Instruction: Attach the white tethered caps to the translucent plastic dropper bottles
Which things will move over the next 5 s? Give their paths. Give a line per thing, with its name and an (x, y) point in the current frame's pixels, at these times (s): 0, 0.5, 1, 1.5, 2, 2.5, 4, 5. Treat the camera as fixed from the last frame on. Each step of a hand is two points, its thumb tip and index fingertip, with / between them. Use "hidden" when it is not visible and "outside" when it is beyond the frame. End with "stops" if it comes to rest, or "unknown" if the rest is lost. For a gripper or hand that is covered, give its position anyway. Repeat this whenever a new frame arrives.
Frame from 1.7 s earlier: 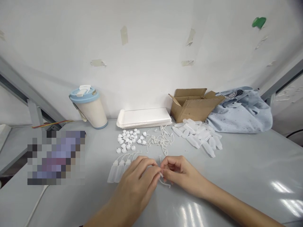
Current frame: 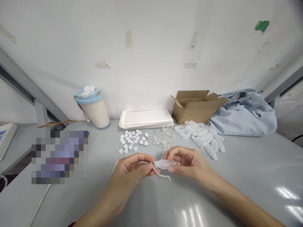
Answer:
translucent dropper bottle: (164, 164) (164, 164) (163, 168) (161, 173) (163, 171) (162, 173) (142, 172) (148, 170)
white plastic cap tether: (160, 175) (145, 168) (142, 170) (150, 162) (152, 153) (157, 151) (145, 155) (150, 152)
left hand: (151, 163)/(154, 162) (154, 162)/(159, 162) (159, 168)/(163, 166) (161, 169)/(165, 167) (154, 167)/(159, 173) (160, 178)/(167, 165) (134, 180)/(147, 164) (143, 178)/(152, 159)
right hand: (170, 170)/(170, 164) (169, 169)/(169, 163) (167, 171)/(168, 166) (162, 182)/(157, 168) (164, 169)/(160, 165) (163, 167)/(162, 163) (161, 178)/(153, 175) (161, 179)/(152, 163)

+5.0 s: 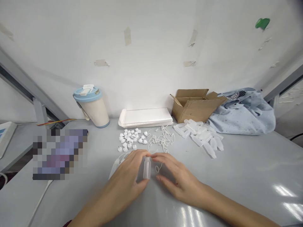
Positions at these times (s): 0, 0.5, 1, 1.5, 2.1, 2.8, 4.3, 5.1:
translucent dropper bottle: (147, 168) (147, 169) (143, 167) (141, 169) stops
white plastic cap tether: (149, 150) hidden hidden hidden hidden hidden (143, 151) (143, 151)
white plastic cap tether: (159, 168) (159, 168) (159, 168) (159, 168) (159, 168) (159, 169) (159, 170) (167, 168)
left hand: (142, 176)/(151, 157) (142, 176)/(152, 158) (139, 174)/(149, 158) (137, 174)/(148, 157) (134, 176)/(149, 163) (150, 168)/(156, 163) (153, 172)/(159, 177) (152, 171)/(158, 177)
right hand: (160, 177)/(151, 161) (160, 178)/(151, 163) (158, 185)/(147, 166) (158, 184)/(146, 170) (161, 170)/(153, 163) (164, 168)/(160, 171) (164, 168)/(163, 171) (210, 136)/(202, 133)

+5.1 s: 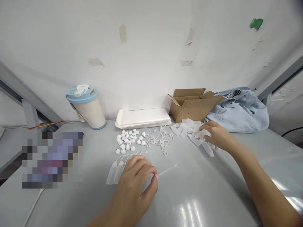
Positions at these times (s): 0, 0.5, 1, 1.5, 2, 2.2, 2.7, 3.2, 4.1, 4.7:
translucent dropper bottle: (205, 134) (201, 133) (163, 172) (164, 174) (162, 172) (163, 171) (165, 170) (166, 169) stops
white plastic cap tether: (167, 170) (164, 169) (154, 165) (156, 156) (156, 156) (153, 154) (155, 152) (159, 154) (157, 153) (157, 151)
left hand: (151, 173)/(157, 179) (148, 170)/(155, 175) (147, 165)/(151, 168) (145, 161)/(148, 164) (148, 166)/(155, 168) (149, 168)/(158, 168) (152, 173)/(164, 173) (150, 172)/(161, 168) (150, 174)/(163, 170) (163, 179)/(164, 163)
right hand: (208, 135)/(200, 132) (194, 133)/(192, 132) (163, 178)/(156, 167) (165, 180)/(158, 169) (161, 180)/(154, 170) (160, 178)/(153, 168) (162, 175)/(156, 156) (163, 174)/(158, 160) (162, 174)/(159, 162) (159, 173)/(157, 166)

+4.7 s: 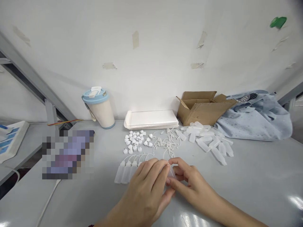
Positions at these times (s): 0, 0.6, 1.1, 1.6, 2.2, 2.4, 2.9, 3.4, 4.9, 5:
translucent dropper bottle: (171, 173) (170, 173) (162, 175) (157, 174) (155, 172) (154, 172) (154, 171) (155, 172) (151, 171) (151, 171)
white plastic cap tether: (165, 154) (165, 154) (158, 153) (156, 154) (156, 153) (156, 153) (156, 153) (156, 153) hidden hidden
left hand: (170, 183)/(172, 167) (167, 181)/(171, 166) (159, 178)/(164, 168) (154, 178)/(157, 176) (149, 179)/(156, 159) (148, 179)/(156, 160) (147, 178)/(156, 159) (147, 179)/(158, 164) (155, 173)/(159, 157) (155, 173)/(159, 157)
right hand: (167, 177)/(164, 169) (165, 178)/(162, 169) (166, 178)/(157, 167) (166, 184)/(159, 178) (165, 188)/(158, 178) (165, 188)/(158, 177) (165, 188)/(157, 178) (166, 186)/(159, 177) (180, 149)/(179, 152) (183, 145)/(181, 148)

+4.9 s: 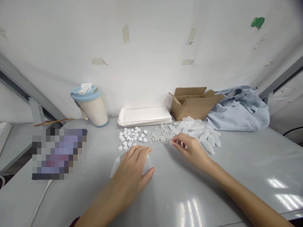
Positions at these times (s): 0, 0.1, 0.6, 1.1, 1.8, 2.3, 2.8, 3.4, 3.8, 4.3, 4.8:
translucent dropper bottle: hidden hidden hidden hidden hidden hidden hidden (186, 135) (172, 157) (164, 167) (166, 167)
white plastic cap tether: (170, 141) (172, 139) (160, 155) (161, 158) (161, 159) (158, 156) (159, 154) (152, 147) (153, 149) (158, 153) (159, 151)
left hand: (149, 166)/(153, 151) (149, 165)/(153, 151) (155, 165)/(159, 160) (157, 169)/(161, 172) (156, 168)/(161, 171) (150, 164)/(155, 169) (148, 164)/(154, 169) (144, 158)/(148, 161) (146, 160)/(150, 164) (150, 165)/(156, 168) (153, 170)/(159, 167)
right hand: (173, 142)/(172, 145) (175, 139)/(174, 141) (165, 159)/(161, 161) (165, 166)/(160, 167) (164, 167)/(160, 168) (165, 168)/(161, 162) (171, 142)/(171, 130) (182, 138)/(179, 132) (175, 161)/(172, 155) (165, 173)/(160, 161) (166, 173)/(162, 159)

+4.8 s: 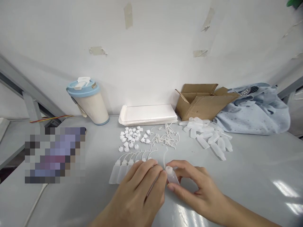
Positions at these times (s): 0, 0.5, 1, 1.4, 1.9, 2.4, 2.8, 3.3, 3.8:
translucent dropper bottle: (172, 177) (173, 175) (169, 174) (160, 169) (157, 170) (158, 170) (158, 169) (157, 171) (157, 168)
white plastic cap tether: (165, 157) (173, 156) (168, 156) (160, 152) stops
left hand: (158, 179)/(165, 176) (160, 182)/(170, 171) (171, 181)/(170, 166) (157, 173)/(162, 160) (153, 176)/(161, 161) (153, 175)/(161, 163) (153, 176)/(160, 164) (152, 177)/(161, 165) (158, 172)/(161, 161)
right hand: (172, 183)/(168, 167) (170, 181)/(169, 171) (165, 171)/(163, 169) (165, 172)/(161, 164) (165, 174)/(157, 158) (166, 175)/(157, 161) (165, 176)/(157, 161) (166, 171)/(158, 159) (170, 155)/(166, 145)

